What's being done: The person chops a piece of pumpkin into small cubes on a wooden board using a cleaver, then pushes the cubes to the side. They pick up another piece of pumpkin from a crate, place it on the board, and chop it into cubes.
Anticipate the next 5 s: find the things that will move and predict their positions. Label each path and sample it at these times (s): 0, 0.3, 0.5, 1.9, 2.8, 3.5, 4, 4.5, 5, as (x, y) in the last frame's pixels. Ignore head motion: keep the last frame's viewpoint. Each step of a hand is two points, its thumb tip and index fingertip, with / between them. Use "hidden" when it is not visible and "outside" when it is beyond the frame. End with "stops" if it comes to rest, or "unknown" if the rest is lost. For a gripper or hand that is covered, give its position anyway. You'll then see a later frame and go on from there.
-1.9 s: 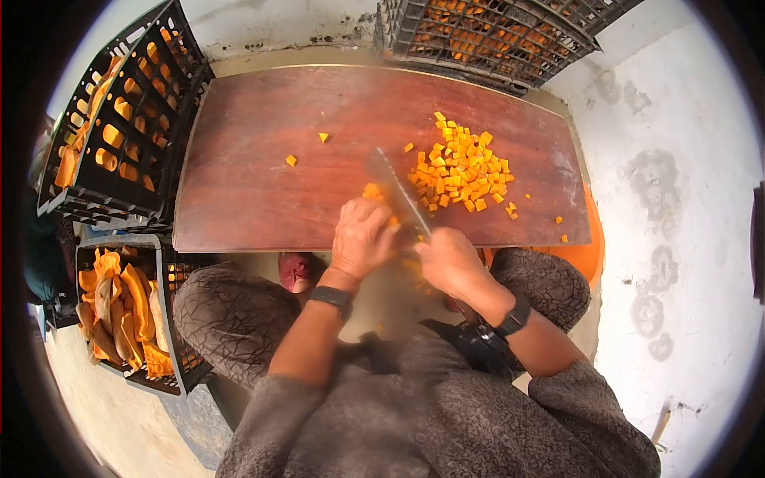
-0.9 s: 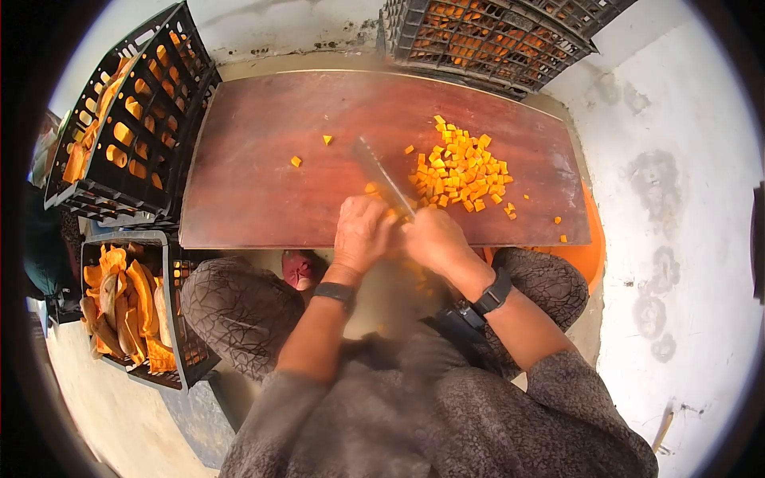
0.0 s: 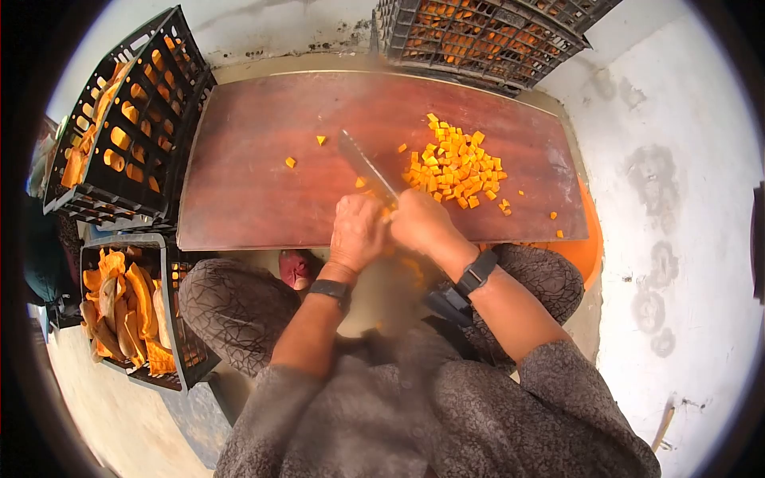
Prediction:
metal cleaver: (377, 176) (378, 182) (383, 182) (375, 185) (406, 178) (410, 195) (422, 196) (413, 201) (415, 202)
right hand: (393, 219)/(401, 216) (397, 223)/(404, 218) (407, 218)/(413, 214) (404, 224)/(405, 225) (427, 217)/(437, 219) (432, 233)/(446, 238) (438, 231)/(449, 243) (428, 235)/(440, 244) (432, 237)/(445, 245)

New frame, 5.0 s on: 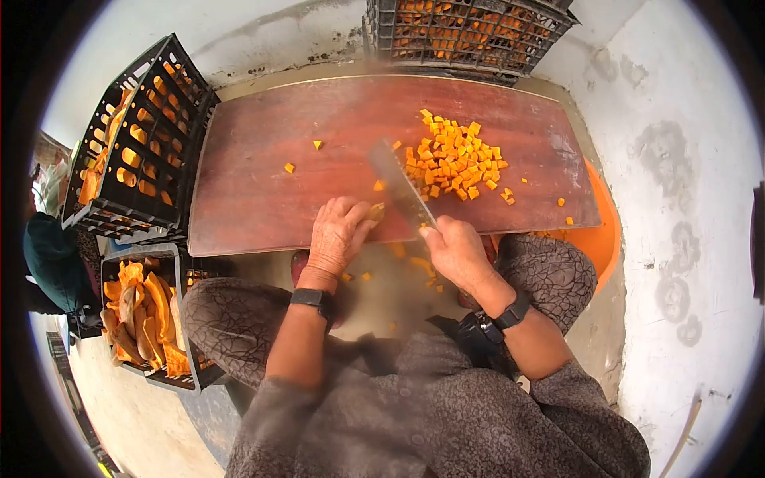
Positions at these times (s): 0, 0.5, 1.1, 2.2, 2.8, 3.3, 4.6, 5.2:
metal cleaver: (405, 195) (397, 199) (390, 202) (374, 188) (371, 184) (363, 188) (439, 196) (436, 213)
pumpkin piece: (374, 213) (373, 213) (370, 213) (364, 206) (365, 202) (358, 207) (325, 199) (325, 199)
left hand: (369, 225)/(366, 206) (365, 223)/(363, 210) (367, 223)/(364, 210) (363, 217)/(359, 206) (362, 216)/(362, 202) (356, 218)/(354, 199) (390, 205)/(402, 187) (394, 194)/(414, 188)
right hand: (424, 229)/(441, 237) (420, 238)/(438, 243) (417, 241)/(437, 246) (405, 226)/(413, 228) (402, 222)/(415, 224) (391, 221)/(402, 224) (454, 234)/(449, 247) (459, 245)/(447, 252)

